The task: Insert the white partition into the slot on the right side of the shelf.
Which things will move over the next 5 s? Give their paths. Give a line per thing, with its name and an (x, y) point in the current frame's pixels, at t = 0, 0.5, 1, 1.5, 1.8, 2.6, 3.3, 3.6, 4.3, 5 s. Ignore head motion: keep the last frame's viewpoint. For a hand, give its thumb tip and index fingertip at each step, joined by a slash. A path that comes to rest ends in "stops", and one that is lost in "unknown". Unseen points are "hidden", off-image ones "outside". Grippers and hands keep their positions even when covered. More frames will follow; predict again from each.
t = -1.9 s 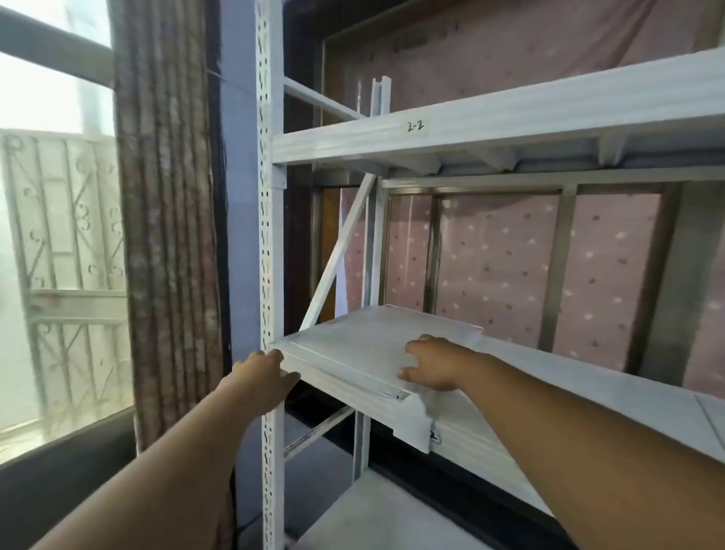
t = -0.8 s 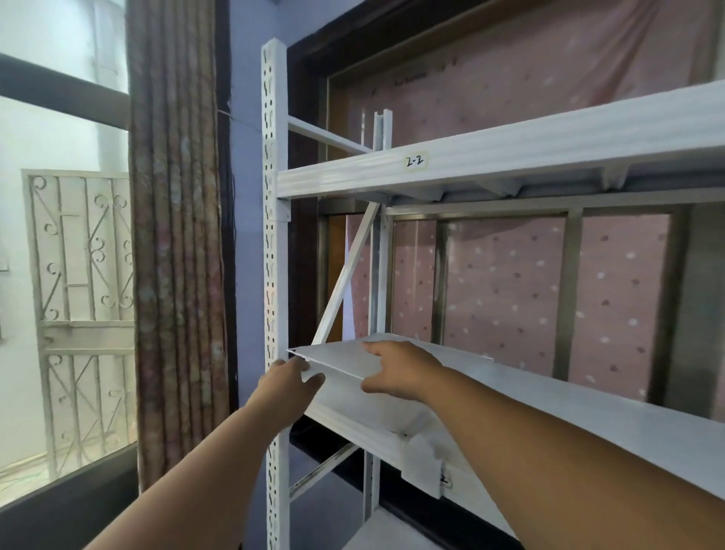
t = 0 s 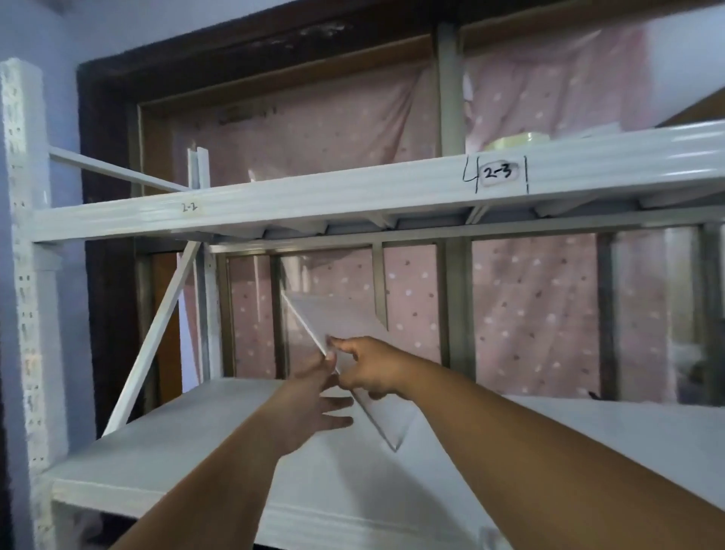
white translucent partition panel: (353, 346) (499, 337) outside outside outside outside outside outside outside outside
left hand: (336, 352)/(345, 352) (530, 351)/(503, 318) outside outside outside outside outside outside outside (553, 407)/(514, 363)
right hand: (340, 379)/(328, 333) (518, 376)/(485, 339) outside outside outside outside outside outside outside (619, 387)/(630, 363)

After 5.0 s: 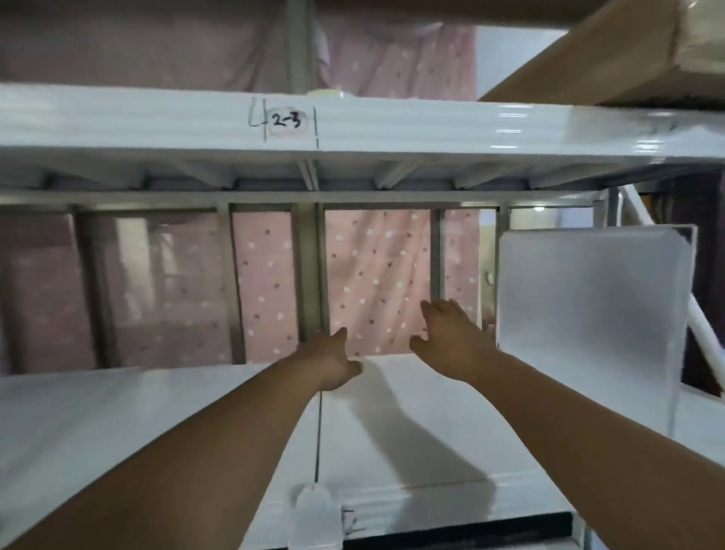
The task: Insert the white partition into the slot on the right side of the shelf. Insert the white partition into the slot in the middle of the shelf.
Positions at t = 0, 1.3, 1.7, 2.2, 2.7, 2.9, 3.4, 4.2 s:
white translucent partition panel: hidden outside outside outside outside (108, 307) (260, 299) (288, 317)
left hand: (365, 363)/(341, 327) outside outside outside (7, 320)/(18, 288) (127, 315)/(131, 281) (279, 323)/(272, 282) (307, 362)/(303, 314)
right hand: (414, 339)/(426, 318) outside outside outside outside (104, 337)/(86, 290) (266, 349)/(260, 308) (294, 387)/(292, 338)

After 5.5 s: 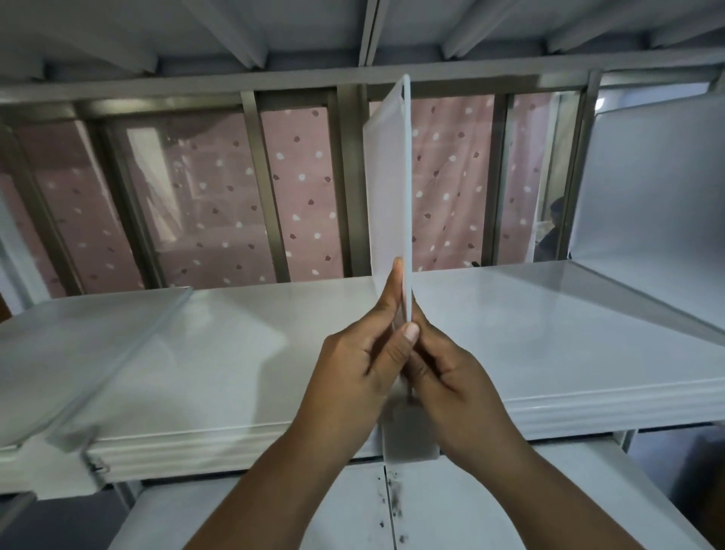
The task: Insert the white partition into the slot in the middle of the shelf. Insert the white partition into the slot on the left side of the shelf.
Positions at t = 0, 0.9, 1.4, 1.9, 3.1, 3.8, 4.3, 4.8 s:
white translucent partition panel: (390, 221) (333, 247) stops
white translucent partition panel: (74, 352) (74, 352) (74, 352) (16, 367) (46, 234) (53, 236) (52, 235) (42, 228)
left hand: (410, 327)/(401, 270) (207, 287)/(202, 253) outside outside outside outside outside outside
right hand: (407, 343)/(392, 298) (158, 271)/(170, 236) (7, 318)/(60, 334) outside outside outside outside/(6, 281) outside

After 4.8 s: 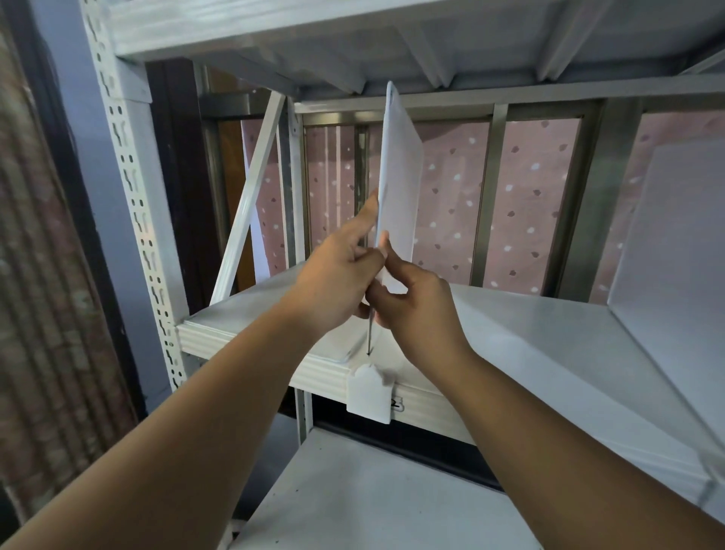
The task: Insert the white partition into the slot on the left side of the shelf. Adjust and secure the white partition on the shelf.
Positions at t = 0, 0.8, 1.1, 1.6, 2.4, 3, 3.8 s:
white translucent partition panel: (399, 210) (400, 215) (401, 214) (400, 229) (405, 233) stops
left hand: (383, 248)/(385, 195) (382, 262)/(383, 198) (385, 270)/(391, 211) (379, 297)/(372, 253) (347, 393)/(386, 411) (347, 386)/(406, 373) (366, 393)/(412, 378)
right hand: (369, 267)/(371, 239) (370, 284)/(376, 248) (368, 295)/(370, 272) (365, 327)/(368, 298) (379, 384)/(409, 350) (371, 393)/(408, 361) (396, 405)/(402, 332)

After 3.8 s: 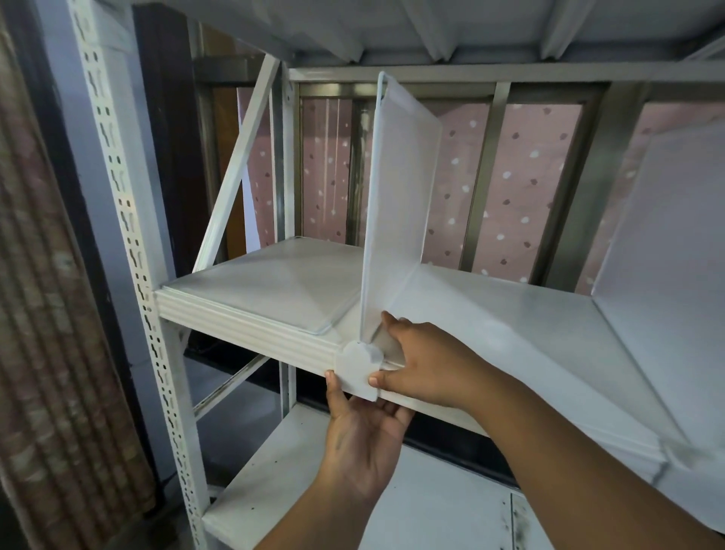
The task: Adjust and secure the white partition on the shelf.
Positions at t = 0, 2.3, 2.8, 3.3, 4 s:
right hand: (368, 377)/(382, 307) (721, 498)/(719, 454) outside/(722, 431) outside outside

